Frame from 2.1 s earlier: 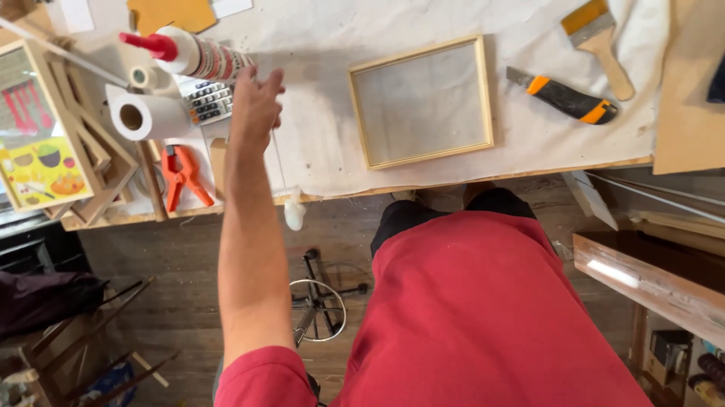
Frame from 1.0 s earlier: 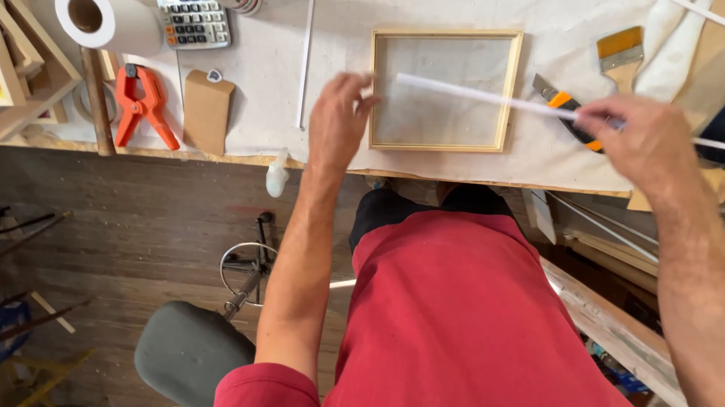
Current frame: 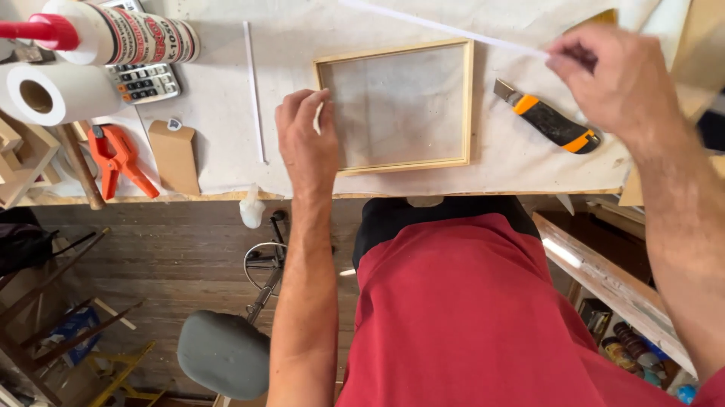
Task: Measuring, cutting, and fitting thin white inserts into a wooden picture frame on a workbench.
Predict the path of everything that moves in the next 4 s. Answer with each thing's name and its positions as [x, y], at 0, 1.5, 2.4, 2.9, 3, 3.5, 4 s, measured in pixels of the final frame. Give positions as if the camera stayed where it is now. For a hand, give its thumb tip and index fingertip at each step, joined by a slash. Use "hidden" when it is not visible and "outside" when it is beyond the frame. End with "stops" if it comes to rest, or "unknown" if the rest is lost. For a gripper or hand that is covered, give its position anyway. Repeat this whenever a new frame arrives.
long thin white strip: [544, 54] [531, 165] [510, 175] [525, 175] stops
orange and black utility knife: [551, 120] [551, 120] [551, 120] [552, 142] [552, 147] [465, 205] [462, 205]
light wooden picture frame: [398, 106] [392, 121] stops
left hand: [329, 103]/[328, 91] [360, 195]/[342, 186] [434, 179]/[446, 179] [446, 178]/[451, 174] [447, 178]/[452, 175] [455, 180]/[461, 168] [455, 178]/[462, 168]
right hand: [550, 66]/[550, 62] [527, 170]/[534, 163] [498, 154]/[513, 139] unknown

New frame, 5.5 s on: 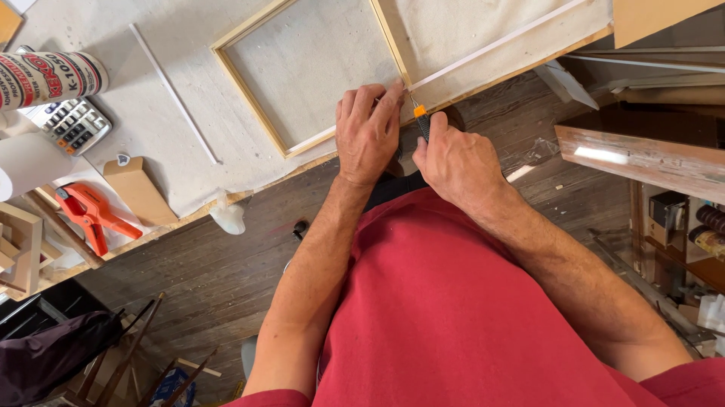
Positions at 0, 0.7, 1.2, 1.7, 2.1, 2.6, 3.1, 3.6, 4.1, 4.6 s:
long thin white strip: [464, 60] [461, 63] [459, 65] [517, 42] [517, 42] [529, 60] [534, 68] outside outside outside
short thin white strip: hidden hidden hidden [333, 129] [327, 127] [152, 89] [148, 69] [282, 125] [336, 160] [337, 164]
orange and black utility knife: [427, 129] [427, 129] [432, 135] [459, 92] outside outside stops
left hand: [400, 96]/[400, 84] [406, 95]/[401, 91] [404, 95]/[399, 93] [397, 95]/[394, 91] [387, 97]/[386, 101] [84, 66]/[89, 69] [154, 68]/[149, 67] [294, 121]/[292, 106] [326, 179]/[323, 167] [283, 195]/[282, 191]
right hand: [423, 139]/[436, 135] [425, 140]/[440, 138] [431, 148]/[448, 148] [442, 104]/[468, 90] [450, 40]/[455, 3] [477, 79]/[479, 70] [494, 71]/[499, 70] outside [388, 118]/[389, 117] [416, 113]/[425, 115]

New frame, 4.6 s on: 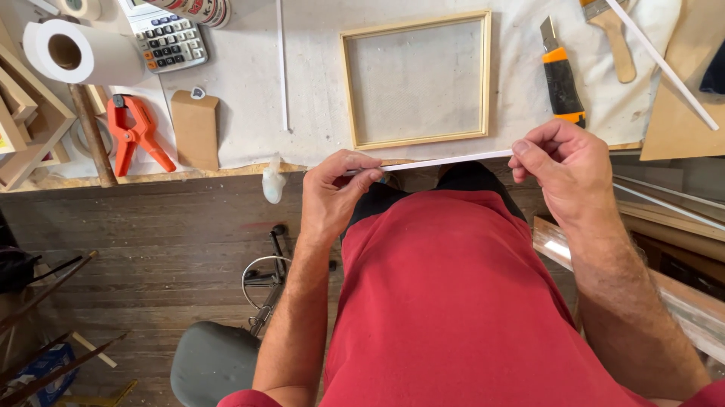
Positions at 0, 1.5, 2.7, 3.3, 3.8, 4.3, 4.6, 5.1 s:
short thin white strip: [436, 162] [452, 161] [431, 161] [398, 199] [358, 243] [341, 257] [338, 262] [431, 273]
orange and black utility knife: [561, 79] [561, 79] [570, 80] [496, 211] [436, 240] [444, 254] [453, 271] [556, 279]
left hand: [380, 171]/[381, 167] [419, 170]/[414, 167] [483, 155]/[488, 148] [447, 199]/[451, 190] [392, 231]/[384, 196] [374, 241]/[379, 222] [384, 260]/[389, 249] [489, 281]/[499, 273]
right hand: [515, 144]/[522, 148] [516, 159]/[533, 152] [553, 79]/[570, 50] [468, 194]/[455, 197] [399, 221]/[410, 218] [446, 208]/[430, 203] [432, 256]/[422, 253] [515, 265]/[503, 257]

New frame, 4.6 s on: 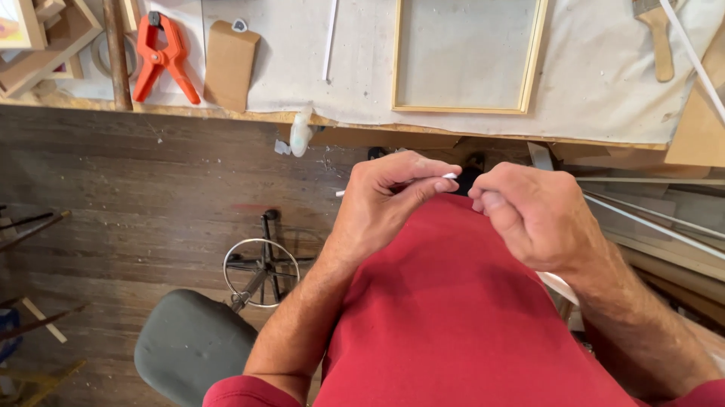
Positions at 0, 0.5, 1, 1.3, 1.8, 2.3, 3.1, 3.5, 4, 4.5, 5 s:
short thin white strip: [397, 184] [512, 188] [584, 199] [589, 211] [566, 210] [546, 205] [529, 174] [533, 174] [533, 173] [531, 173] [537, 179]
orange and black utility knife: [515, 209] [696, 221] outside outside outside [723, 221] [657, 181] [658, 182] [649, 180] [652, 183] [655, 187]
left hand: [449, 185]/[456, 175] [575, 201]/[587, 193] [651, 217]/[667, 213] [665, 235]/[676, 230] [649, 235]/[658, 229] [600, 196]/[602, 186] [560, 163]/[561, 168] [561, 166]/[566, 177] [561, 164]/[566, 178] [559, 165]/[558, 180] [562, 170]/[568, 175]
right hand: [495, 192]/[479, 194] [594, 196]/[577, 190] [656, 202]/[652, 210] [663, 210]/[662, 228] [645, 238]/[645, 223] outside/[668, 147] [572, 188]/[602, 145] [576, 179]/[605, 143] [585, 173]/[601, 147] [600, 171]/[599, 152] [589, 175]/[601, 153]

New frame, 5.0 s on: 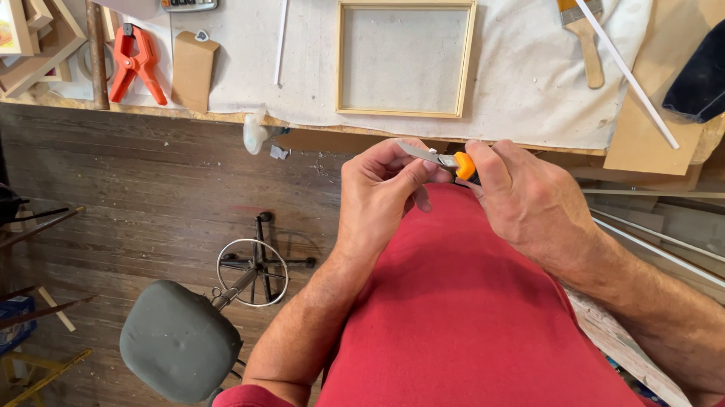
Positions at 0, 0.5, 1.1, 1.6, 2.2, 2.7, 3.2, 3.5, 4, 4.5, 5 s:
short thin white strip: [408, 168] [408, 175] [428, 197] [539, 199] [580, 192] [566, 192] [530, 160] [522, 152] [487, 187] [521, 170] [525, 170]
orange and black utility knife: [481, 173] [484, 179] [539, 194] [608, 232] [639, 222] [571, 215] [571, 219] [646, 201] [621, 191] [622, 223] [621, 229]
left hand: [431, 161]/[433, 165] [429, 169]/[438, 175] [488, 171]/[502, 174] [587, 204]/[602, 203] [647, 197]/[648, 159] [667, 154]/[650, 93] [575, 100]/[549, 55] [417, 83]/[436, 82] [555, 190]/[579, 164] [585, 193]/[590, 188] [588, 196]/[589, 195]
right hand: [473, 169]/[475, 147] [475, 168]/[475, 151] [531, 179]/[538, 161] [593, 213]/[614, 190] [595, 211]/[612, 212] [519, 223]/[543, 213] [520, 224]/[538, 218] [581, 198]/[612, 195] [561, 186]/[587, 179] [595, 204]/[582, 189] [585, 203]/[576, 200]

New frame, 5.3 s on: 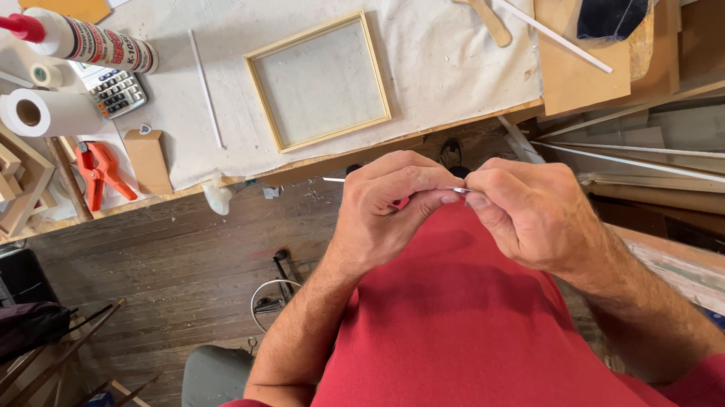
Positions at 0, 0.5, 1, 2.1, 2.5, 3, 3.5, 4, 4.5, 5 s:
short thin white strip: [395, 184] [391, 186] [399, 177] [405, 162] [403, 161] [400, 158] [400, 166] [387, 189] [387, 188] [399, 186]
orange and black utility knife: [515, 203] [514, 209] [504, 202] [486, 169] [484, 167] [482, 165] [482, 172] [483, 176] [492, 177] [509, 179]
left hand: [455, 194]/[459, 189] [452, 200]/[461, 194] [430, 164]/[429, 166] [428, 155]/[428, 171] [426, 151]/[429, 167] [426, 147]/[428, 163] [423, 157]/[426, 169] [425, 164]/[415, 179] [433, 166]/[426, 180] [454, 162]/[461, 165]
right hand: [474, 191]/[471, 188] [467, 199]/[473, 197] [504, 180]/[488, 168] [480, 179]/[474, 137] [478, 178]/[473, 134] [474, 178]/[470, 134] [489, 174]/[469, 140] [482, 181]/[469, 141] [476, 181]/[478, 140] [501, 180]/[503, 139]

